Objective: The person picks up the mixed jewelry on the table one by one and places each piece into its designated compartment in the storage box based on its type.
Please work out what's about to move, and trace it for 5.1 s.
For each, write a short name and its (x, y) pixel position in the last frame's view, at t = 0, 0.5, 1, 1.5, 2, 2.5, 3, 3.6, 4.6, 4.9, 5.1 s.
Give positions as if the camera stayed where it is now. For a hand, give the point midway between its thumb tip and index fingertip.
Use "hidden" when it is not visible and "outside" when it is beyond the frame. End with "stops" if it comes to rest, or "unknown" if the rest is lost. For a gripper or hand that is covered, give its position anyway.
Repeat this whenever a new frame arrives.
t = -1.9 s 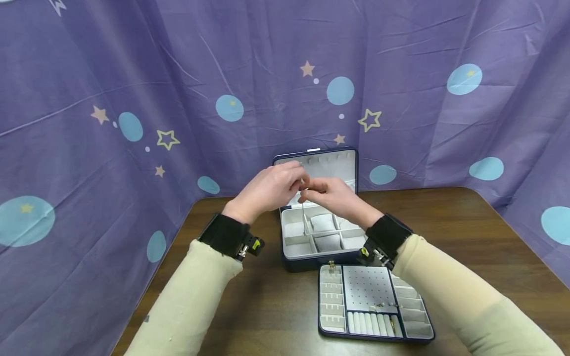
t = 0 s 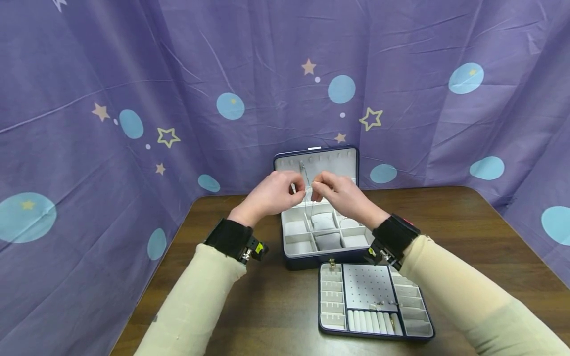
thin silver chain necklace: (309, 207) (313, 208) (317, 209) (316, 196) (318, 197) (315, 194) (312, 193) (318, 186) (320, 181) stops
left hand: (295, 193) (296, 188) (298, 184) (301, 183) (303, 183) (302, 177) (299, 174) (305, 171) (306, 161) stops
right hand: (306, 190) (309, 184) (321, 176) (318, 181) (321, 181) (317, 176) (315, 177) (323, 165) (326, 159) stops

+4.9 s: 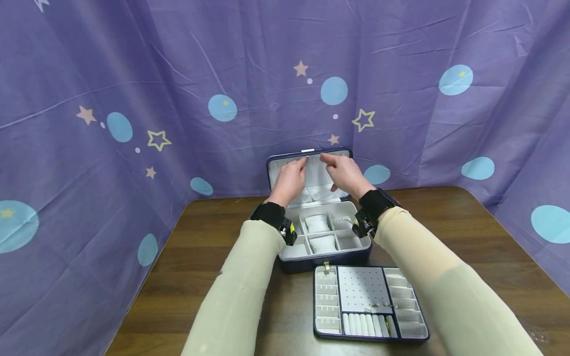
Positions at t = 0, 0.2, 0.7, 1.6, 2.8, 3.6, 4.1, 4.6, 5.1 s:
left hand: (300, 162) (298, 163) (299, 161) (296, 162) (299, 181) (310, 195) (310, 197) (295, 193) (288, 193)
right hand: (319, 159) (318, 159) (317, 162) (315, 163) (313, 192) (306, 202) (307, 207) stops

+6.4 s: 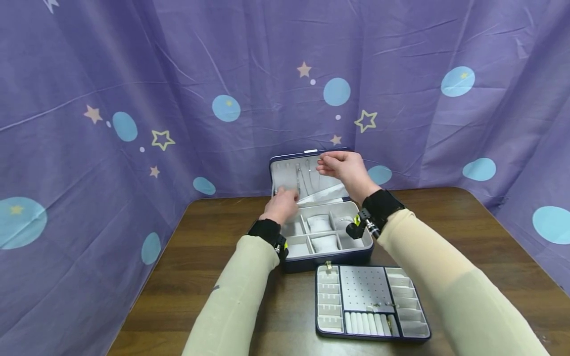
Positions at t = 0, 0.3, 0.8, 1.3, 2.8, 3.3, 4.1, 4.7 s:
left hand: (289, 203) (289, 203) (289, 203) (289, 201) (291, 195) (290, 203) (299, 240) (303, 267)
right hand: (315, 158) (317, 162) (322, 173) (326, 181) (345, 201) (348, 203) (362, 219) (377, 237)

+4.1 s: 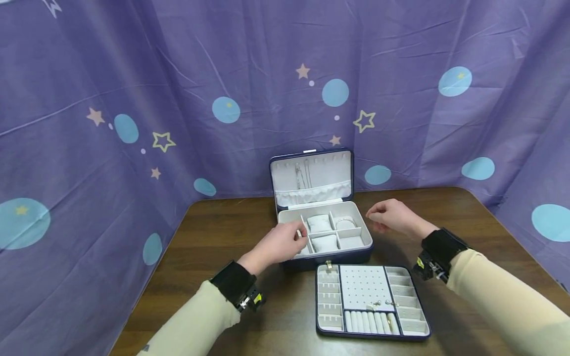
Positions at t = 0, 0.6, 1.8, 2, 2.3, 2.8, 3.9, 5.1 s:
navy jewelry tray with white compartments: (370, 300) (370, 300) (370, 300) (370, 300) (370, 300) (377, 305) (375, 281) (359, 251)
left hand: (299, 239) (303, 267) (311, 287) (311, 287) (311, 289) (317, 300) (313, 272) (296, 251)
right hand: (361, 218) (376, 236) (394, 273) (394, 273) (391, 273) (392, 271) (390, 245) (380, 216)

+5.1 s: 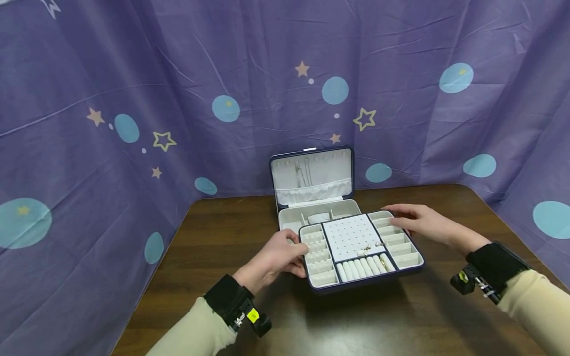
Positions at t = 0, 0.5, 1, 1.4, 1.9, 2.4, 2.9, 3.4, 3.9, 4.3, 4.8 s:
navy jewelry tray with white compartments: (359, 249) (350, 242) (346, 239) (342, 235) (336, 232) (332, 227) (329, 222) (326, 219) (325, 219) stops
left hand: (297, 250) (290, 245) (288, 242) (284, 238) (279, 232) (278, 226) (276, 223) (274, 220) (274, 219) (276, 219) (275, 223)
right hand: (381, 214) (379, 215) (377, 217) (374, 213) (369, 209) (366, 204) (362, 199) (358, 198) (357, 199) (355, 204) (354, 206)

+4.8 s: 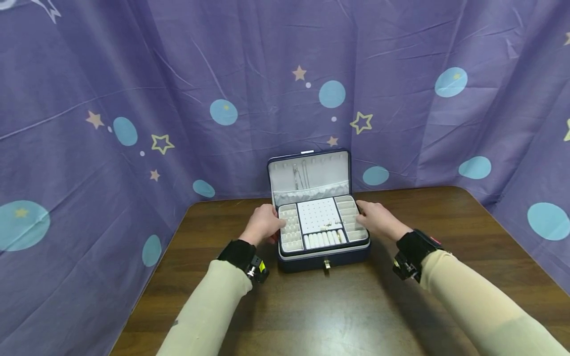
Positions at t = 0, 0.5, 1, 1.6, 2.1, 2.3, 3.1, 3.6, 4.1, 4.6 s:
left hand: (273, 225) (273, 227) (272, 229) (273, 232) (273, 233) (273, 233) (273, 233) (271, 221) (257, 183) (248, 164)
right hand: (351, 208) (351, 210) (350, 212) (351, 213) (351, 214) (352, 214) (351, 218) (351, 224) stops

